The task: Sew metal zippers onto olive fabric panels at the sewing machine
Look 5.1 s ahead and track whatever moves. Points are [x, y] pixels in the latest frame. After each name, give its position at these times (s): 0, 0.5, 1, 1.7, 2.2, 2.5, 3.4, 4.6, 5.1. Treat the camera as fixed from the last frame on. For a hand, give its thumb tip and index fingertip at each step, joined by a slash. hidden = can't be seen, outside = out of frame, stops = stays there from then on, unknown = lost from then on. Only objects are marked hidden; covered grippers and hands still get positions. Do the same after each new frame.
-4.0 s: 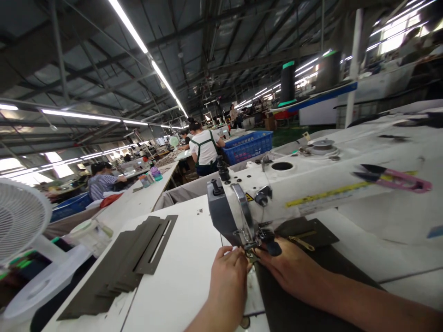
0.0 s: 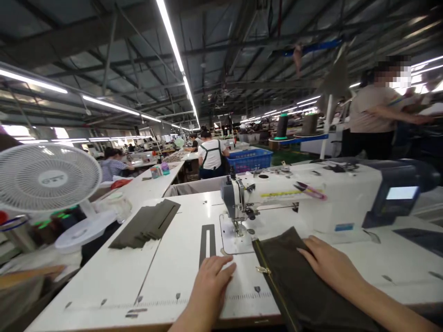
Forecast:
olive fabric panel with metal zipper: [305, 286] [306, 282] [297, 257] [281, 274] [280, 269] [280, 265] [285, 278] [285, 270] [283, 271]
left hand: [229, 274]/[239, 267] [277, 273]/[276, 277] [253, 241]/[259, 247] [259, 298]/[251, 252] [265, 299]/[252, 253] [269, 297]/[248, 245] [270, 296]/[250, 241] [267, 299]/[250, 242] [253, 295]/[236, 238]
right hand: [300, 248]/[299, 251] [293, 245]/[301, 255] [310, 252]/[304, 233] [274, 242]/[278, 251] [277, 242]/[290, 249] [270, 222]/[274, 235] [267, 249]/[265, 233] [259, 274]/[256, 286] [257, 264]/[247, 244]

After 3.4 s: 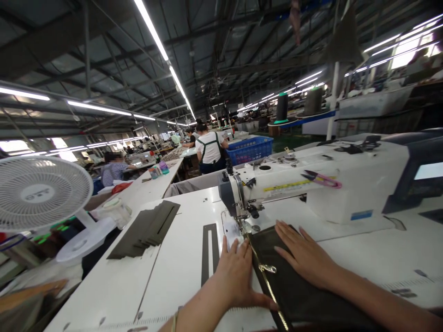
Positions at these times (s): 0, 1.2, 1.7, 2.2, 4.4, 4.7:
olive fabric panel with metal zipper: [298, 281] [298, 273] [294, 272] [294, 274] [292, 251] [293, 254]
olive slotted facing strip: [210, 255] [210, 255] [210, 255] hidden [251, 243] [255, 249]
left hand: [283, 307]/[255, 241] [279, 309]/[255, 242] [262, 306]/[240, 240] unknown
right hand: [274, 248]/[271, 229] [267, 281]/[265, 293] [264, 266]/[252, 244] [265, 267]/[252, 244] [254, 251]/[249, 233] [261, 255]/[253, 235]

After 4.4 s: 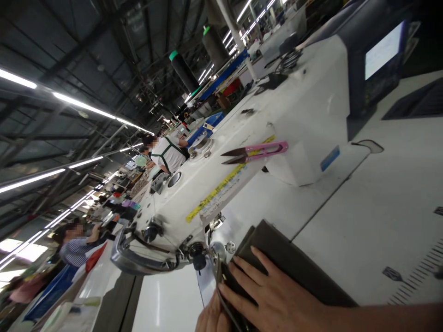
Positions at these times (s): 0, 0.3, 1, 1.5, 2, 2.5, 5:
olive fabric panel with metal zipper: [284, 277] [285, 283] [283, 305] [261, 267] [256, 265] [262, 274] [256, 258]
olive slotted facing strip: [228, 300] [237, 311] outside [230, 305] [226, 302] [231, 313] [231, 286]
right hand: [233, 323]/[219, 286] [245, 325]/[226, 283] [261, 317]/[219, 311] [244, 286]/[213, 280] [245, 290]/[212, 282] [247, 288]/[214, 277] unknown

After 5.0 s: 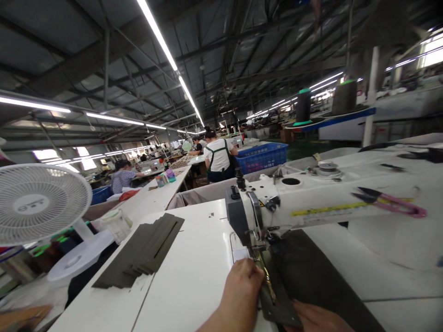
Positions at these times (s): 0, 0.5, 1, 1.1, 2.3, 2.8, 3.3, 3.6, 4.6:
olive fabric panel with metal zipper: [308, 281] [309, 274] [302, 266] [302, 265] [308, 272] [303, 273] [309, 270] [306, 265] [297, 256]
olive slotted facing strip: [271, 284] [267, 271] [264, 266] [264, 267] [277, 279] [268, 274] [270, 272] [268, 263] [263, 259]
left hand: [263, 280]/[266, 278] [256, 269]/[262, 267] [258, 276]/[264, 274] [259, 278]/[265, 278] [271, 298]/[276, 294] [262, 305]/[273, 288] [273, 297]/[278, 296] [269, 284]/[275, 283] [259, 272]/[263, 275]

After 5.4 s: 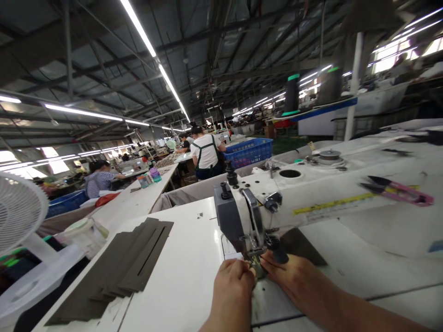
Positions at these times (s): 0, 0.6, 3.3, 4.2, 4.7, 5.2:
olive fabric panel with metal zipper: [294, 254] [293, 251] [328, 315] [333, 322] [327, 316] [325, 325]
olive slotted facing strip: [256, 261] [255, 260] [293, 267] [299, 255] [301, 253] [296, 253]
left hand: [255, 272]/[257, 277] [254, 272]/[256, 276] [255, 293]/[262, 290] [250, 274]/[257, 276] [259, 278]/[260, 278] [261, 279]/[264, 277]
right hand: [270, 269]/[259, 276] [268, 266]/[259, 273] [291, 240]/[296, 248] [270, 289]/[260, 279] [273, 270]/[259, 267] [267, 277]/[259, 269]

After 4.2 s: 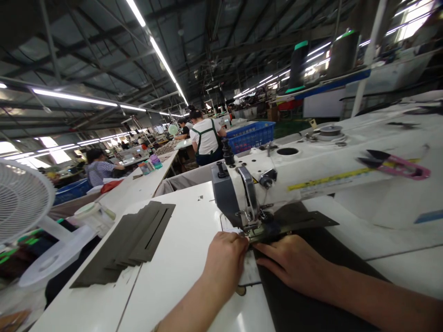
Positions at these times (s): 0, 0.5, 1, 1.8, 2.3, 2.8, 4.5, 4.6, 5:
olive fabric panel with metal zipper: [315, 281] [310, 277] [308, 283] [306, 269] [302, 258] [279, 291] [303, 278] [301, 274] [308, 278]
olive slotted facing strip: [291, 229] [292, 227] [287, 228] [287, 224] [287, 223] [274, 289] [270, 285] [268, 280] [267, 279]
left hand: [245, 246]/[251, 247] [253, 249]/[254, 249] [255, 250]/[257, 248] [249, 242]/[250, 247] [245, 240]/[249, 246] [263, 307]/[266, 294] [257, 282]/[262, 274] [258, 270]/[263, 260] [260, 277]/[265, 266]
right hand: [262, 257]/[254, 250] [266, 242]/[253, 240] [260, 248]/[253, 242] [259, 239]/[251, 244] [260, 239]/[252, 233] [298, 303]/[292, 314] [311, 262]/[298, 247] [317, 242]/[305, 241] [289, 216]/[294, 221]

